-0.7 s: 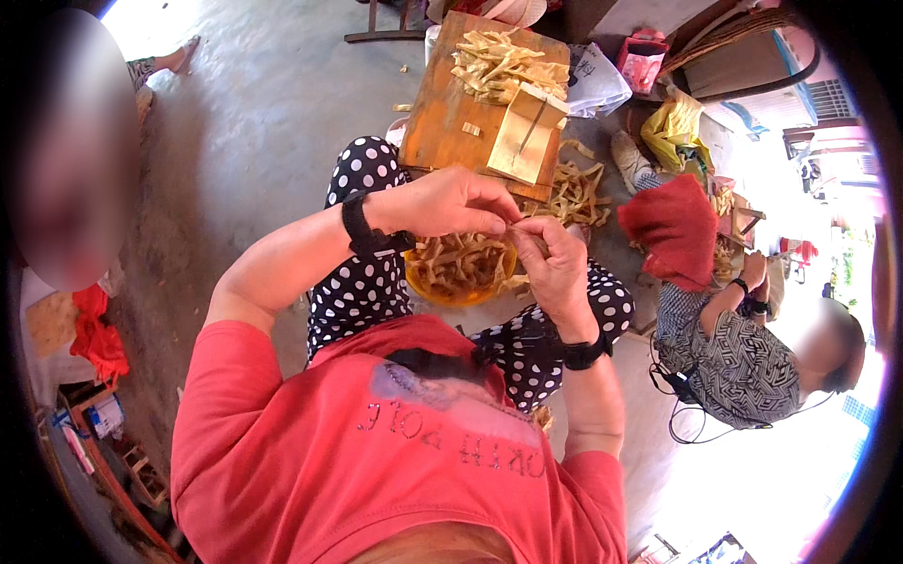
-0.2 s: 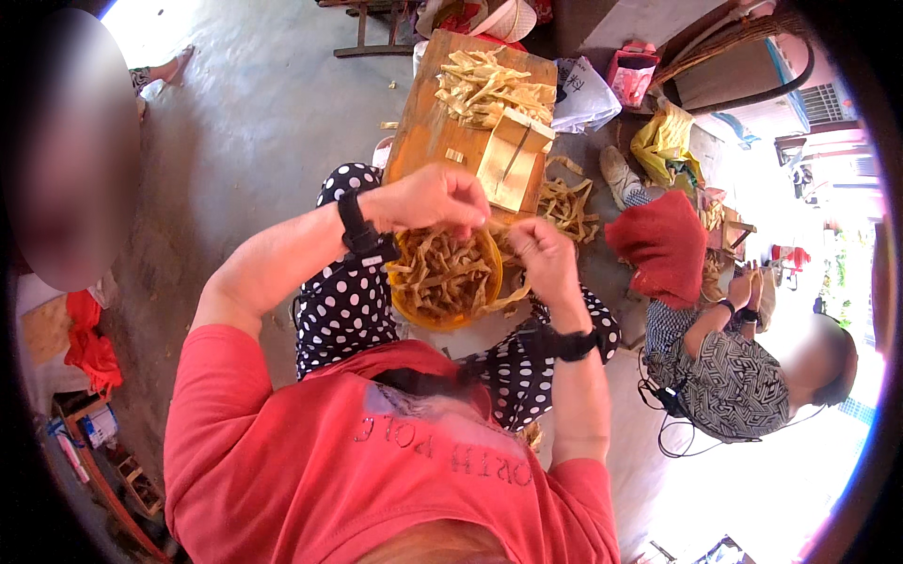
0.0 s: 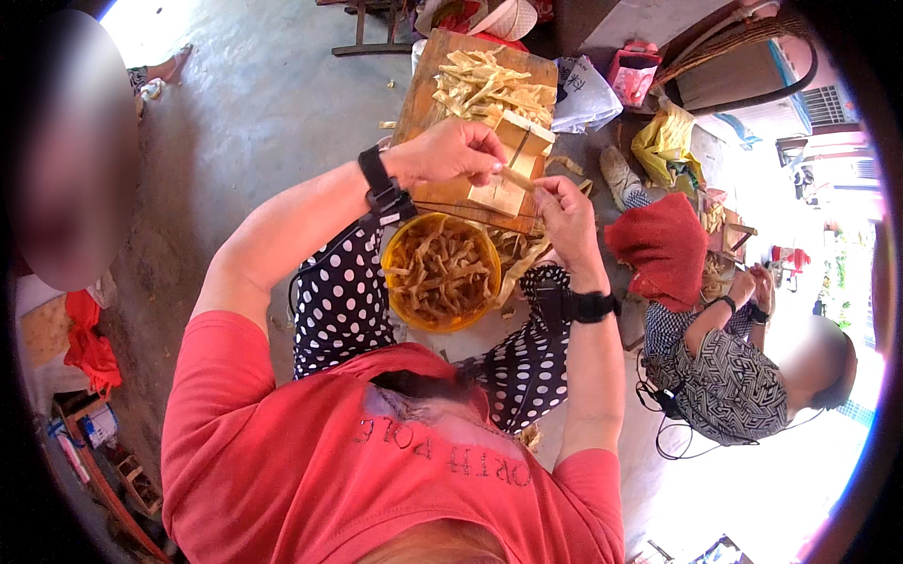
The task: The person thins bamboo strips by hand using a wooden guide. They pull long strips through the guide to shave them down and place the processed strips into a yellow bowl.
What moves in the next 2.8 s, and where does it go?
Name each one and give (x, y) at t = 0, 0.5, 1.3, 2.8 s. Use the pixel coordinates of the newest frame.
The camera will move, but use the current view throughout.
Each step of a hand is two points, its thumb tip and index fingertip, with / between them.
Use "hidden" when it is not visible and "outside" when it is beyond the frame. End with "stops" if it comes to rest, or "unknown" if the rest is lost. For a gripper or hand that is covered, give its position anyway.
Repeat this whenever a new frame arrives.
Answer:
long pale bamboo strip: (525, 183) (535, 186) (488, 263) (503, 264)
left hand: (508, 174)/(510, 174) (493, 162)/(494, 166) (457, 246)/(466, 239) (513, 302)/(521, 283)
right hand: (546, 201)/(543, 201) (557, 199)/(558, 201) (519, 285)/(517, 281) (541, 271)/(533, 257)

